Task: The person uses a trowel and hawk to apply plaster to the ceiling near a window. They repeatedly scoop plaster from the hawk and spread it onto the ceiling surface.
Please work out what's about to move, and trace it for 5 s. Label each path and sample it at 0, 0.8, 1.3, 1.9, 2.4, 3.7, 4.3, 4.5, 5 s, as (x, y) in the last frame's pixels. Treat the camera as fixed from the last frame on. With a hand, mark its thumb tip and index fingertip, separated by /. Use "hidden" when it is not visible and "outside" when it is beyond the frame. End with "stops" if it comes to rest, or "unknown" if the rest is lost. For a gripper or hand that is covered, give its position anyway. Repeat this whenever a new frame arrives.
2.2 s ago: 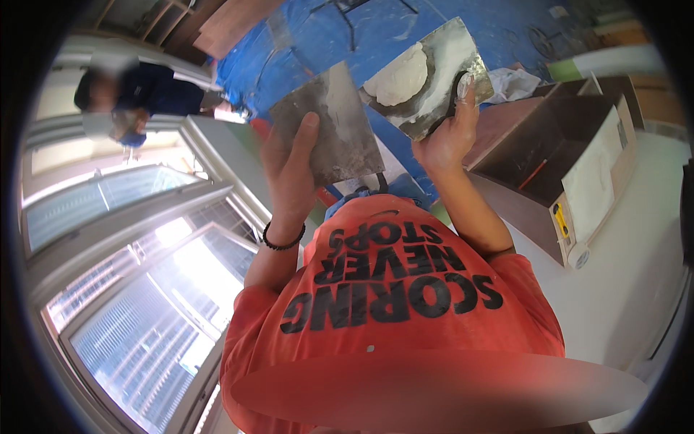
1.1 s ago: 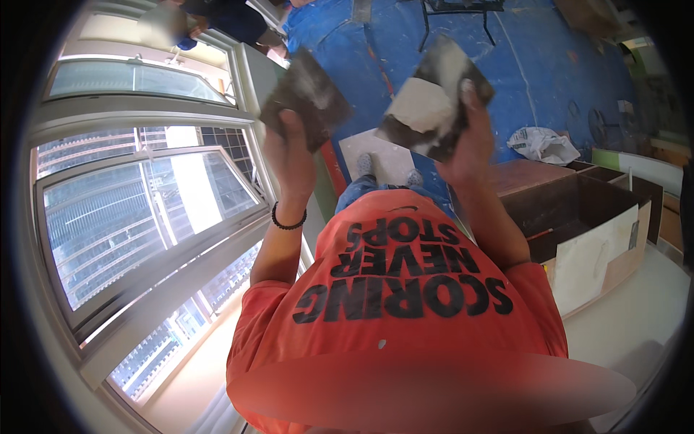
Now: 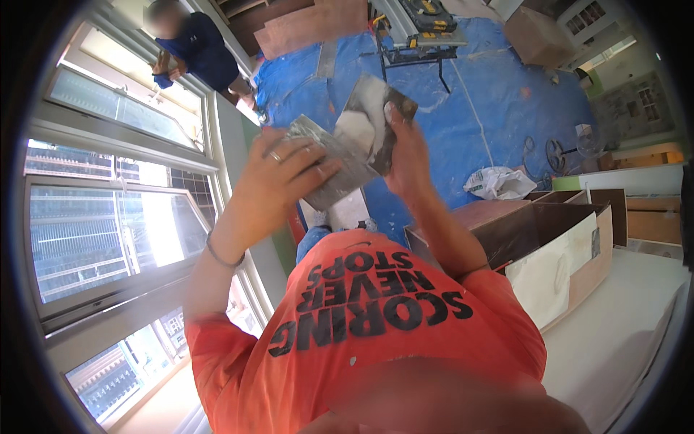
rectangular metal scraper blade: (329, 163) hidden hidden hidden hidden hidden (101, 33) hidden hidden
metal hawk plate with plaster: (374, 123) (407, 117) (420, 112) (395, 100) (411, 110) (442, 129) (428, 126) (440, 141) (462, 175)
right hand: (396, 106)/(382, 101) (434, 111)/(417, 97) (441, 108)/(430, 96) (412, 96)/(404, 91) (430, 107)/(420, 98) (462, 136)/(453, 126) (450, 129)/(440, 120) (460, 144)/(450, 134) (481, 184)/(474, 167)

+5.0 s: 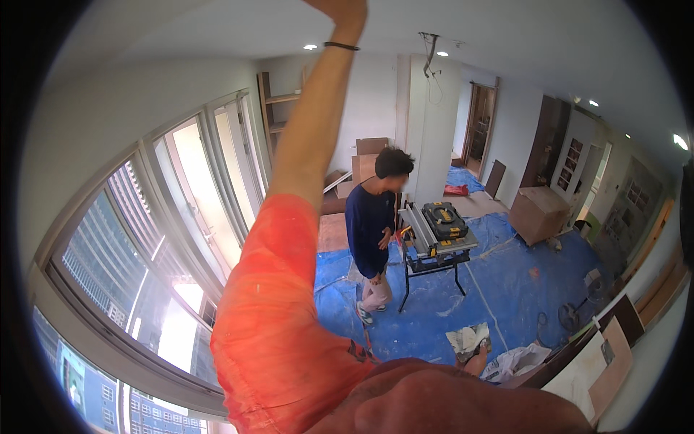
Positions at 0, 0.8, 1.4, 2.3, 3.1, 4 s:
rectangular metal scraper blade: (180, 144) (406, 326) (405, 331) (422, 321) (433, 323) (115, 118)
metal hawk plate with plaster: (468, 342) (474, 323) (443, 332) (464, 357) (501, 336) (469, 305)
left hand: outside (394, 316)/(401, 314) (403, 321)/(405, 318) (401, 322)/(432, 322) (411, 320)/(431, 316) (106, 106)/(101, 100)
right hand: (484, 344)/(478, 334) (497, 322)/(490, 315) (459, 325)/(441, 333) (487, 354)/(475, 348) (517, 341)/(514, 334) (480, 303)/(474, 298)

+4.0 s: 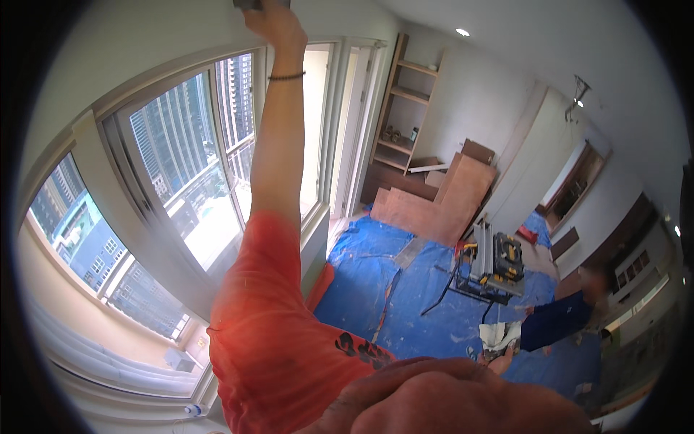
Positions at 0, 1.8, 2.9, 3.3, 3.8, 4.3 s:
rectangular metal scraper blade: (260, 4) hidden outside outside outside outside
metal hawk plate with plaster: (500, 339) (488, 388) (481, 336) (486, 367) (485, 370) (481, 329)
right hand: (510, 341)/(506, 334) (497, 397)/(496, 386) (494, 342)/(490, 333) (497, 376)/(494, 365) (495, 382)/(493, 370) (491, 335)/(486, 326)

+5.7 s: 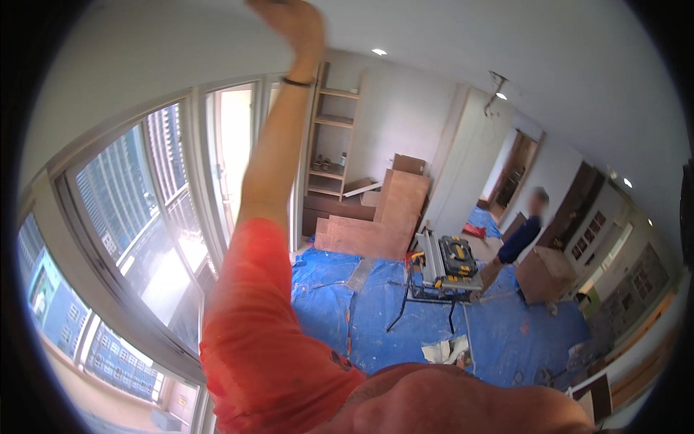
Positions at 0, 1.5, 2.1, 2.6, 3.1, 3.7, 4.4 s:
rectangular metal scraper blade: (271, 3) hidden (405, 352) (306, 296) (268, 284) (250, 268) (278, 266)
metal hawk plate with plaster: (446, 352) (465, 387) (422, 331) (375, 288) (325, 268) (273, 262) (294, 266)
left hand: outside (564, 65)/(574, 13) (388, 364)/(415, 357) (291, 289)/(296, 285) (261, 279)/(264, 274) (251, 290)/(256, 269) (278, 254)/(285, 254)
right hand: (462, 357)/(457, 346) (481, 392)/(477, 380) (428, 339)/(413, 328) (399, 284)/(390, 275) (341, 263)/(338, 256) (288, 263)/(277, 263) (305, 255)/(294, 257)

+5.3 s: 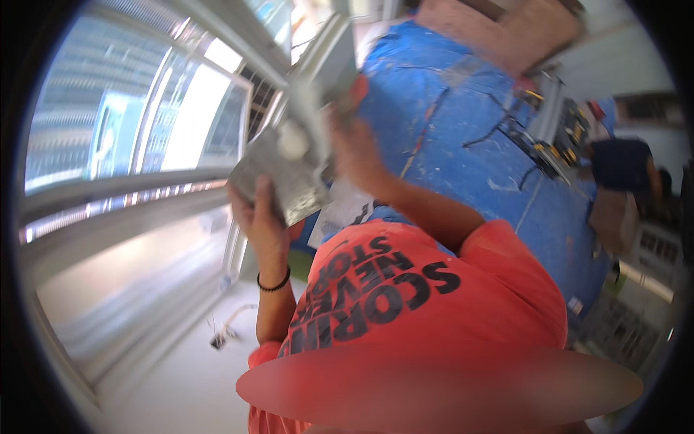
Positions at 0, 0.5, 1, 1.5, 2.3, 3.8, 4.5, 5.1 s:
rectangular metal scraper blade: (278, 177) (287, 258) (197, 256) (220, 282) (211, 275) (78, 292) hidden hidden
metal hawk plate with plaster: (320, 103) (309, 200) (277, 216) (212, 239) (246, 199) (248, 147) (270, 150) (281, 169)
left hand: (260, 180)/(247, 165) (289, 286)/(285, 283) (188, 260)/(183, 247) (205, 282)/(209, 271) (209, 285)/(202, 264) (85, 326)/(73, 319) unknown
right hand: (318, 129)/(316, 109) (320, 192)/(300, 191) (278, 204)/(263, 192) (206, 231)/(203, 225) (247, 183)/(233, 186) (230, 126)/(239, 135) (265, 119)/(262, 129) (276, 140)/(275, 144)

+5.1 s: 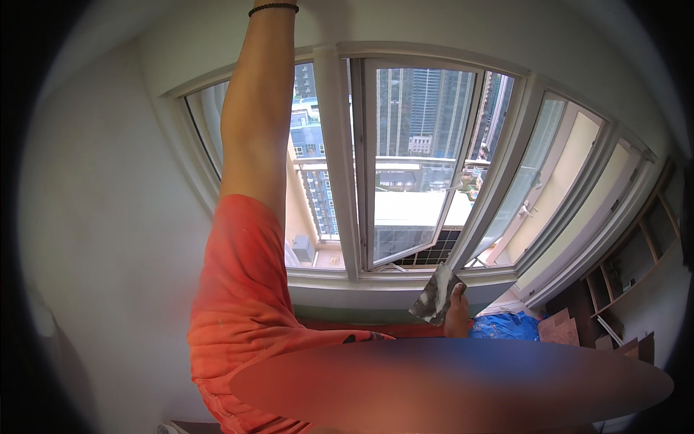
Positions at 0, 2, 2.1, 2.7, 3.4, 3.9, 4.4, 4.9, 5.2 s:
rectangular metal scraper blade: hidden outside outside (344, 81) (436, 285) (361, 275) (306, 314) (242, 309) (181, 309)
metal hawk plate with plaster: (437, 295) (432, 300) (430, 297) (431, 288) (419, 256) (434, 277) (380, 257) (335, 260) (314, 261)
right hand: (461, 283)/(447, 283) (452, 282)/(440, 289) (452, 282)/(440, 288) (451, 270)/(437, 279) (428, 260)/(410, 257) (450, 265)/(438, 256) (391, 246)/(383, 240) (341, 250)/(333, 249) (318, 252)/(308, 252)

